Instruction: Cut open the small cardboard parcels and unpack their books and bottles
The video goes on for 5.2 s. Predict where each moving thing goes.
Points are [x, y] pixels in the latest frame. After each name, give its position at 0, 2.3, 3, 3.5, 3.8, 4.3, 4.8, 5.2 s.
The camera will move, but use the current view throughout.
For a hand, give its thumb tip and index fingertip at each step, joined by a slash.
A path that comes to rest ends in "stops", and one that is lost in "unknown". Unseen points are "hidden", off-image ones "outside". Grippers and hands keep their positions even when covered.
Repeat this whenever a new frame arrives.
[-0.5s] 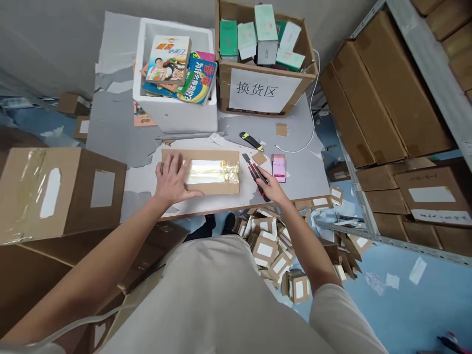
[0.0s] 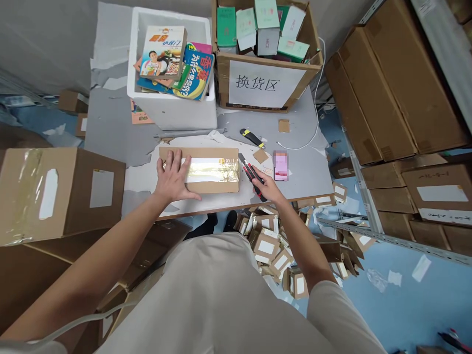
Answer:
small taped cardboard parcel: [201, 170] [199, 163] [194, 160] [192, 157] [194, 162] [196, 161] [197, 164] [195, 160]
red and black utility knife: [252, 177] [221, 158] [229, 177] [239, 159] [241, 163] [245, 165] [246, 171] [246, 175]
left hand: [204, 194]/[189, 157] [175, 186]/[175, 178] [170, 149]/[165, 143] [187, 178]/[179, 150] [196, 187]/[178, 153] [198, 185]/[177, 153] stops
right hand: [251, 179]/[251, 165] [222, 158]/[226, 158] [234, 172]/[242, 165] [241, 165]/[250, 154] [243, 170]/[247, 158] [246, 171]/[245, 156] unknown

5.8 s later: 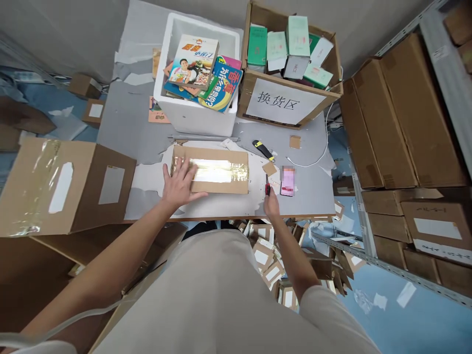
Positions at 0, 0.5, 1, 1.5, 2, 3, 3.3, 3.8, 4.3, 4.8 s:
small taped cardboard parcel: [211, 170] [211, 170] [208, 168] [208, 169] [213, 177] [210, 181] [212, 179] [210, 181] [185, 201] [185, 201]
red and black utility knife: [268, 188] [257, 204] stops
white and pink book with fruit cover: hidden hidden hidden hidden hidden hidden hidden hidden [201, 166] [181, 146]
white foam wrapping sheet: hidden hidden [132, 186] [132, 186] [132, 186] [132, 186] [144, 183] [175, 175] [53, 178] [68, 219]
left hand: [208, 192]/[198, 166] [198, 197]/[200, 184] [199, 204]/[198, 182] [181, 153]/[184, 140] [182, 191]/[180, 146] [182, 195]/[181, 150] unknown
right hand: [267, 195]/[272, 187] [240, 172]/[246, 155] [233, 142]/[235, 137] [227, 194]/[230, 166] [230, 218]/[228, 204] unknown

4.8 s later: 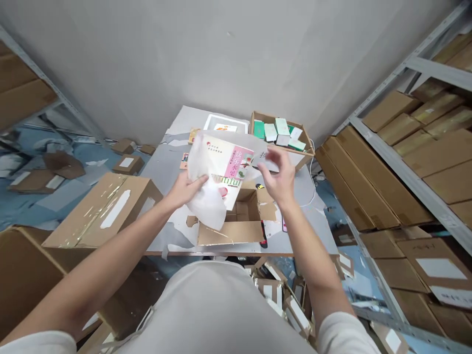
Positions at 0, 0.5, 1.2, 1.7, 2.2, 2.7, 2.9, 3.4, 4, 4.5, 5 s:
white and pink book with fruit cover: [230, 172] [237, 193] [249, 202] [247, 213] [231, 208] [228, 200] [230, 197] [241, 204] [235, 199] [237, 208] [229, 150]
white foam wrapping sheet: [209, 185] [176, 186] [170, 221] stops
left hand: [209, 176]/[207, 176] [152, 201]/[151, 196] [221, 227]/[213, 214] [222, 234]/[224, 229] [199, 223]/[229, 223] [209, 217]/[211, 215] [208, 211]/[211, 210] [218, 210]/[226, 212] [213, 212]/[216, 210] [217, 220]/[220, 220] [188, 215]/[189, 213]
right hand: [252, 167]/[255, 152] [251, 201]/[248, 193] [265, 214]/[262, 207] [285, 181]/[276, 176] [255, 178]/[256, 176] [245, 171]/[250, 172] [248, 168]/[253, 169] [249, 164]/[241, 164] [256, 170]/[253, 171] [258, 185]/[253, 180] [248, 145]/[252, 141]

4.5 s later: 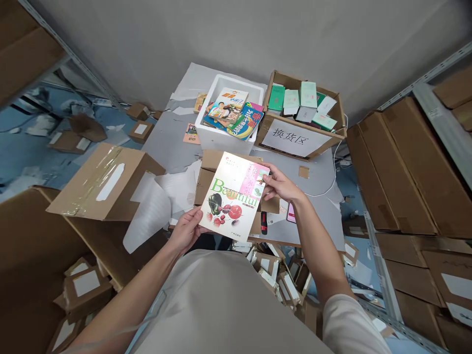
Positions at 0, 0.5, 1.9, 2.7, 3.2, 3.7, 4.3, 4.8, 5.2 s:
small taped cardboard parcel: [230, 197] [230, 197] [231, 193] [266, 218] [298, 242] outside outside hidden hidden
white and pink book with fruit cover: [235, 197] [235, 124] [235, 102] stops
white foam wrapping sheet: [159, 205] [159, 205] [181, 176] [214, 161] [234, 151] [320, 234] [268, 279] stops
left hand: [205, 212]/[211, 210] [174, 202]/[180, 196] [200, 218]/[204, 197] unknown
right hand: [260, 176]/[257, 167] [257, 119]/[263, 114] [243, 207]/[242, 205] unknown

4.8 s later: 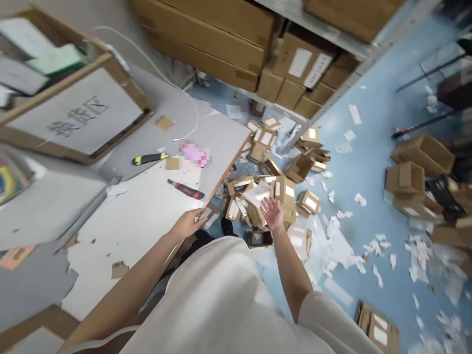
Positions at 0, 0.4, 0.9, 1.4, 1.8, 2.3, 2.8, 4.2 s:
taped cardboard parcel with white labels: outside outside outside outside [57, 256] [92, 237] [91, 241] [77, 247]
left hand: [209, 218]/[209, 212] [124, 279]/[119, 271] unknown
right hand: [277, 199]/[270, 199] [184, 184]/[186, 183] outside outside/[4, 305] [130, 221]/[137, 206] [151, 218]/[150, 202] [126, 206]/[132, 196] [110, 199]/[131, 202]

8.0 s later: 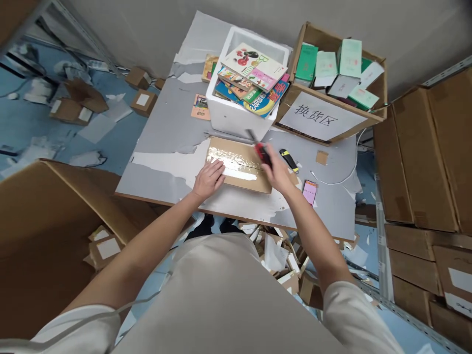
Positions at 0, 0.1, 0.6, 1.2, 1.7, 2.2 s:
red and black utility knife: [260, 150] [221, 157] [191, 155] [268, 171] [355, 199] [349, 192]
left hand: [225, 177]/[228, 167] [224, 177]/[228, 168] [224, 175]/[228, 167] [225, 175]/[227, 169] [234, 184]/[230, 162] [238, 187]/[230, 153]
right hand: [264, 168]/[261, 150] [244, 166]/[233, 153] [240, 162]/[221, 155] [275, 170]/[263, 168] [300, 187]/[298, 172] [289, 186]/[290, 173]

